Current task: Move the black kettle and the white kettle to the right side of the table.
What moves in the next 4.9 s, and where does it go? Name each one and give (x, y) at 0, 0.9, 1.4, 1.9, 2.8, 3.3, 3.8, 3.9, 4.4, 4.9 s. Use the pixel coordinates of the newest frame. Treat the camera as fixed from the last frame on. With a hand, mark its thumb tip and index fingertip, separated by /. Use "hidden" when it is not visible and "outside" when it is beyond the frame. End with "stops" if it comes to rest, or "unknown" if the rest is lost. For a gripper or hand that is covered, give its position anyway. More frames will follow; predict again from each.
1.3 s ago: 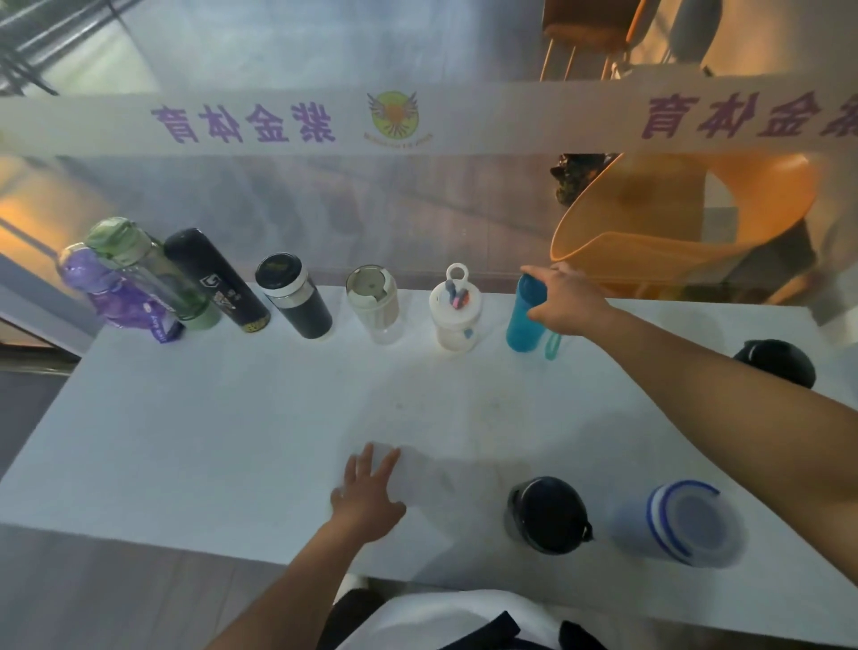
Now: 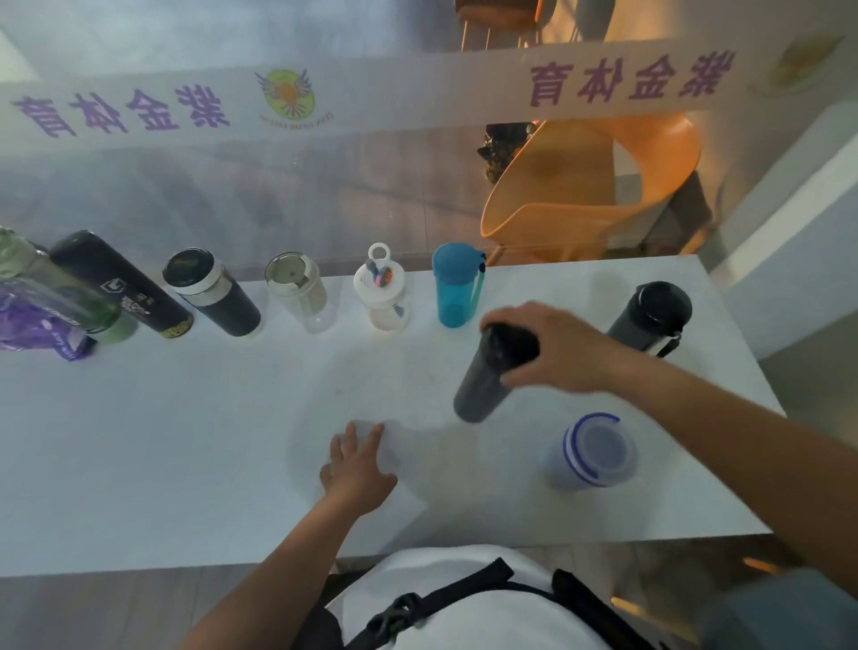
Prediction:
plain black bottle: (491, 373) (528, 281) (533, 276) stops
black bottle with strap: (648, 323) (648, 323) (648, 323) (628, 299) (638, 267) stops
white bottle with blue trim: (590, 453) (590, 453) (590, 453) (590, 453) (590, 453) (590, 453) (607, 437) (633, 416) (704, 271) (689, 275)
left hand: (389, 473)/(378, 421) (389, 472)/(379, 420) (445, 449)/(434, 396) (472, 450)/(457, 397) (492, 464)/(462, 415) (491, 467)/(462, 417) (500, 463)/(473, 417) (507, 460)/(481, 416) (520, 457)/(490, 414) (521, 460)/(493, 418)
right hand: (505, 379)/(483, 328) (518, 267)/(533, 224) (606, 295)/(629, 253) (637, 305)/(628, 269) (621, 260)/(615, 222) (643, 401)/(595, 348) (641, 458)/(602, 393) (671, 420)/(642, 355) (722, 261)/(723, 226) (702, 261)/(707, 229)

